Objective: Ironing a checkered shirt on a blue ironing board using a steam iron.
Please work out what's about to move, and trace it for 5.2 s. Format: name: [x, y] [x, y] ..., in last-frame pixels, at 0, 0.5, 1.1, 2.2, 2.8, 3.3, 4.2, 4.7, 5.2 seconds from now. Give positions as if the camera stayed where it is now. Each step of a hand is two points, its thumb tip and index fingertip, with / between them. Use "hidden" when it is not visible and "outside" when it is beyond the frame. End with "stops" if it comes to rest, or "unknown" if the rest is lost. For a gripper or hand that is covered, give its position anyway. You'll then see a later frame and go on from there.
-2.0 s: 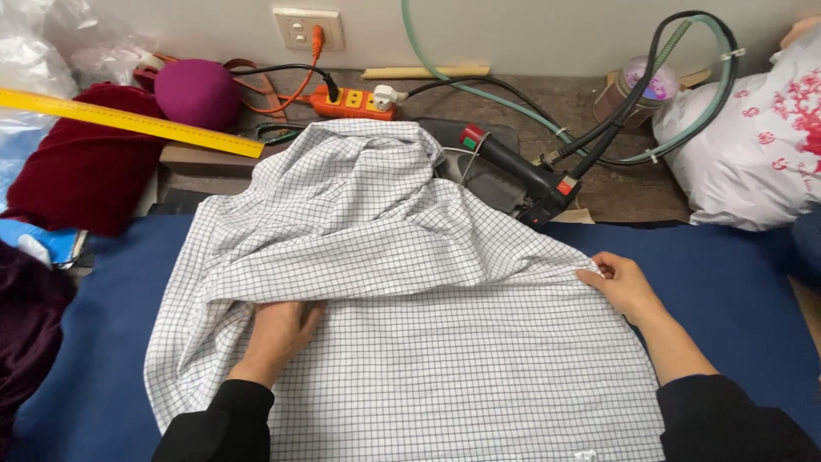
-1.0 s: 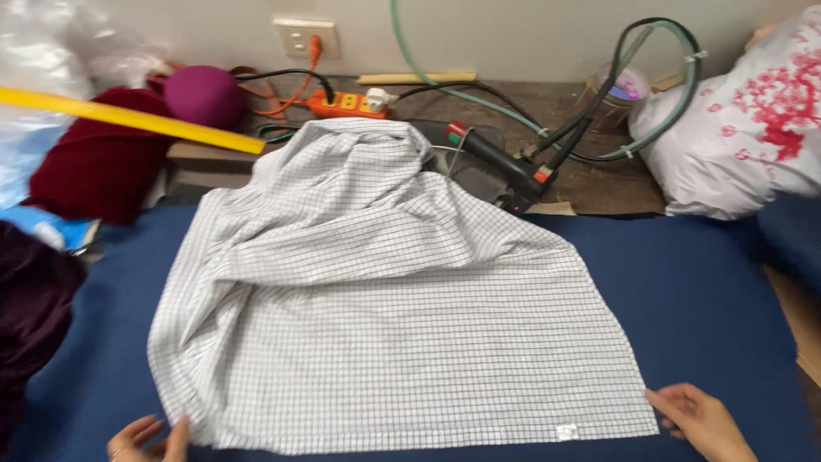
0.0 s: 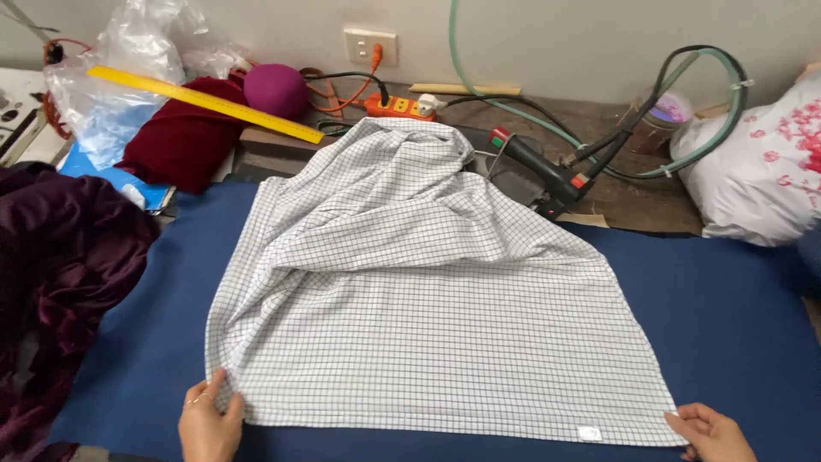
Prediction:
white checkered shirt: [421, 293] [415, 289] [402, 277] [422, 264] [415, 269] [421, 274] [410, 275] stops
left hand: [237, 396]/[222, 372] [267, 335]/[269, 319] [352, 327]/[332, 285] [415, 302]/[413, 267] [434, 294]/[428, 270] [432, 293]/[420, 267] [347, 270]/[355, 264] [368, 261]/[361, 274] [371, 268]/[373, 263]
right hand: [667, 416]/[671, 423] [518, 331]/[516, 316] [394, 298]/[401, 270] [611, 258]/[614, 247] [597, 247]/[595, 242] [546, 295]/[549, 266] [410, 296]/[420, 271] [405, 295]/[417, 267] [404, 295]/[415, 263]

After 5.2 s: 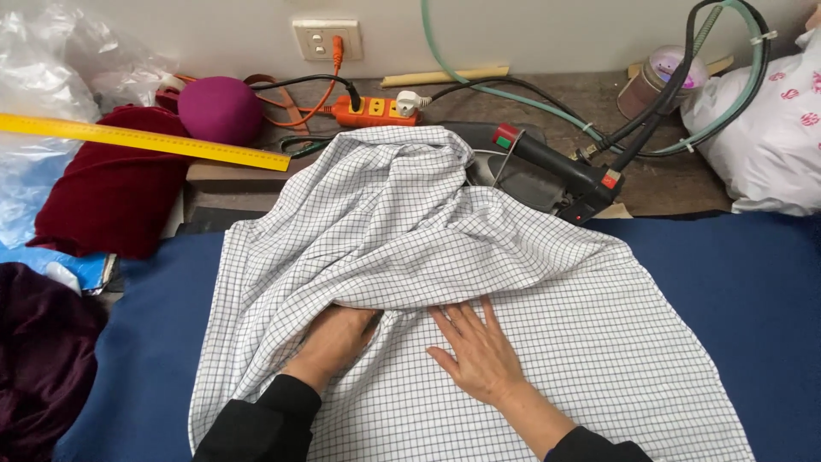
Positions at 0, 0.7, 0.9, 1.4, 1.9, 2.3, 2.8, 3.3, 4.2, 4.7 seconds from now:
left hand: [378, 319]/[380, 310] [359, 302]/[358, 286] [356, 307]/[353, 288] [365, 359]/[364, 326] [432, 343]/[407, 313] [443, 344]/[410, 316] outside/[450, 434] outside [457, 342]/[425, 313] [432, 350]/[409, 318]
right hand: [427, 350]/[431, 306] [430, 350]/[430, 308] [431, 351]/[432, 310] [471, 338]/[463, 310] [605, 266]/[621, 256] [638, 262]/[641, 261] [716, 402]/[730, 405] [733, 413]/[739, 422] [529, 330]/[520, 291] [634, 308]/[637, 276]

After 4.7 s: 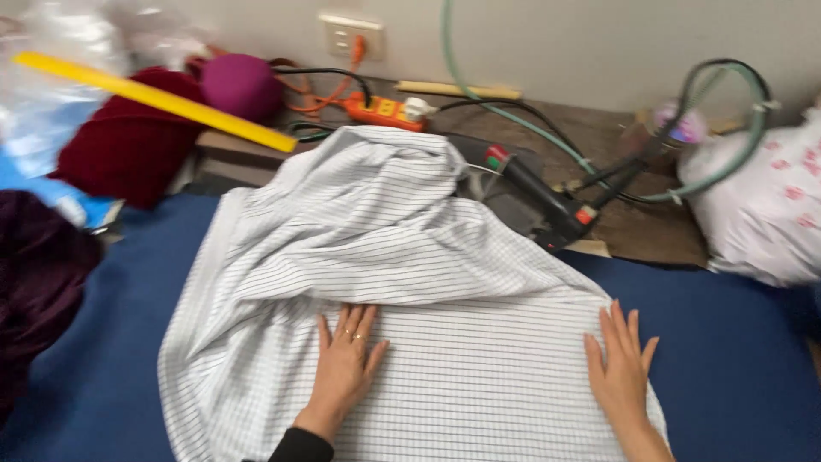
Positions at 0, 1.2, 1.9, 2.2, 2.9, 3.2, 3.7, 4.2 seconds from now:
white checkered shirt: [398, 308] [374, 299] [378, 300] [379, 303] [374, 306] [372, 305] stops
left hand: [385, 342]/[371, 309] [149, 374]/[123, 343] [238, 334]/[237, 318] [225, 341]/[236, 342] [148, 375]/[127, 357] [151, 383]/[158, 368] [145, 411]/[139, 393] [164, 410]/[172, 368]
right hand: [586, 340]/[596, 311] [273, 368]/[273, 319] [274, 368]/[277, 322] [272, 369]/[281, 324] [274, 365]/[274, 332] [226, 387]/[231, 344] [209, 404]/[205, 357] [209, 405]/[205, 365]

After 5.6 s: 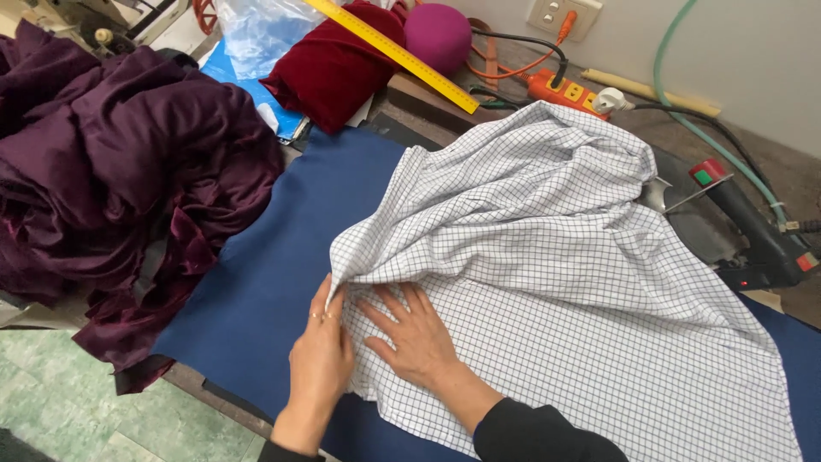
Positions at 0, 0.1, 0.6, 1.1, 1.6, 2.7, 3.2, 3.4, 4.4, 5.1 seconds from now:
white checkered shirt: [549, 287] [551, 289] [544, 286] [546, 293] [546, 290] [551, 285] [557, 289] [560, 291] [536, 295] [530, 294]
left hand: [340, 333]/[344, 285] [347, 348]/[350, 295] [344, 353]/[334, 297] [337, 311]/[345, 281] [347, 327]/[343, 283] [606, 357]/[610, 310] [580, 358]/[573, 310] [607, 407]/[608, 355] [536, 343]/[516, 297] [515, 342]/[504, 300]
right hand: [364, 338]/[359, 300] [364, 341]/[358, 301] [357, 367]/[354, 303] [375, 337]/[378, 294] [368, 339]/[366, 295] [663, 360]/[677, 329] [743, 414]/[764, 380] [640, 419]/[667, 381] [662, 385]/[674, 349] [739, 195]/[731, 202]

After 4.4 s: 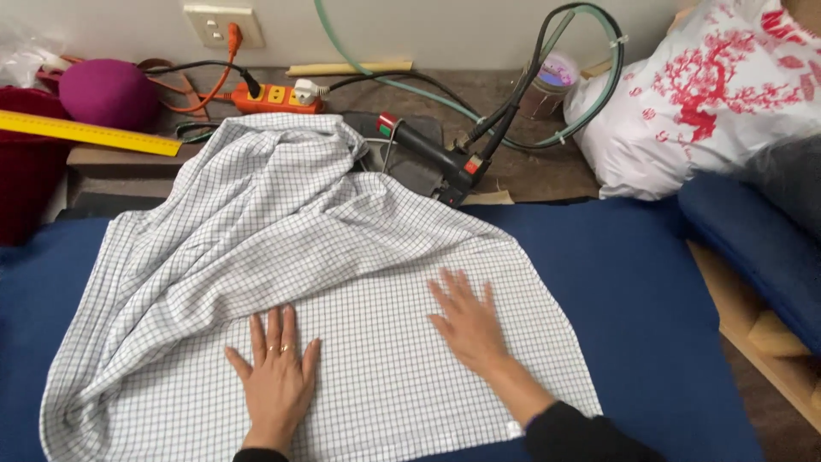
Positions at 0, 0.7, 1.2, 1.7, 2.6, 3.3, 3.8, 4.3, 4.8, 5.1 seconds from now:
black steam iron: [423, 159] [427, 163] [429, 150] [508, 255] [568, 369] [403, 405] [205, 454] [222, 458] [427, 402] [545, 372]
left hand: [316, 341]/[286, 308] [315, 346]/[287, 315] [315, 338]/[286, 307] [313, 343]/[287, 310] [313, 402]/[287, 360] [183, 418]/[159, 389] outside outside/[21, 444] [239, 404]/[205, 376] [235, 400]/[198, 373]
right hand: [431, 315]/[433, 279] [404, 136]/[414, 141] [400, 122]/[421, 132] [495, 247]/[490, 238] [542, 383]/[580, 376] [348, 423]/[387, 399] outside/[192, 454] outside/[211, 458] [398, 445]/[434, 405] [528, 398]/[551, 375]

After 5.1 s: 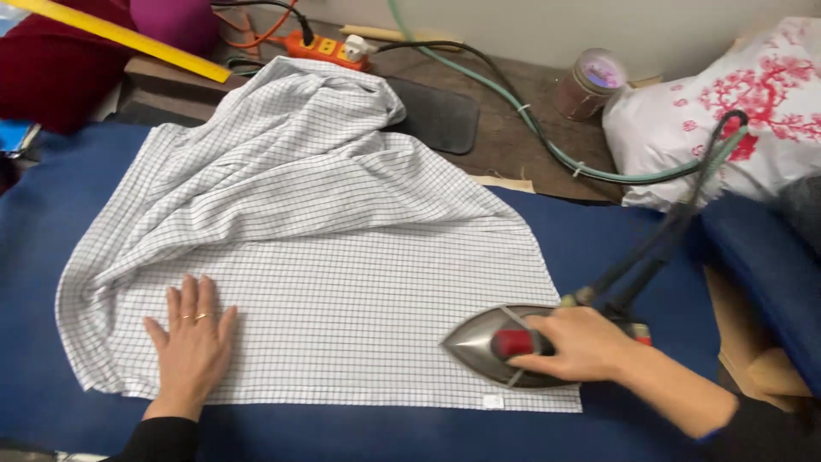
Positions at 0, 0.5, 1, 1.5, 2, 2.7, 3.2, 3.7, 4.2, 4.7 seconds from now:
white checkered shirt: [308, 244] [308, 244] [308, 244] [308, 244] [308, 244] [308, 244] [319, 241] [311, 241] [291, 237] [298, 228]
black steam iron: [532, 346] [584, 356] [453, 332] [259, 285] [301, 274] [547, 272] [521, 274] [427, 263] [339, 261] [298, 279]
left hand: [234, 309]/[204, 279] [243, 294]/[218, 265] [220, 293]/[200, 258] [194, 279]/[180, 255] [194, 279]/[180, 258] [244, 275]/[242, 258] [300, 244]/[297, 217] [301, 247]/[303, 223] [240, 293]/[218, 265] [201, 281]/[177, 264]
right hand: [511, 363]/[538, 349] [565, 345]/[568, 342] [421, 323]/[455, 331] [205, 270]/[256, 281] [255, 257]/[302, 266] [527, 240]/[561, 269] [503, 252]/[527, 266] [393, 244]/[427, 255] [291, 230]/[340, 253] [252, 255]/[304, 272]

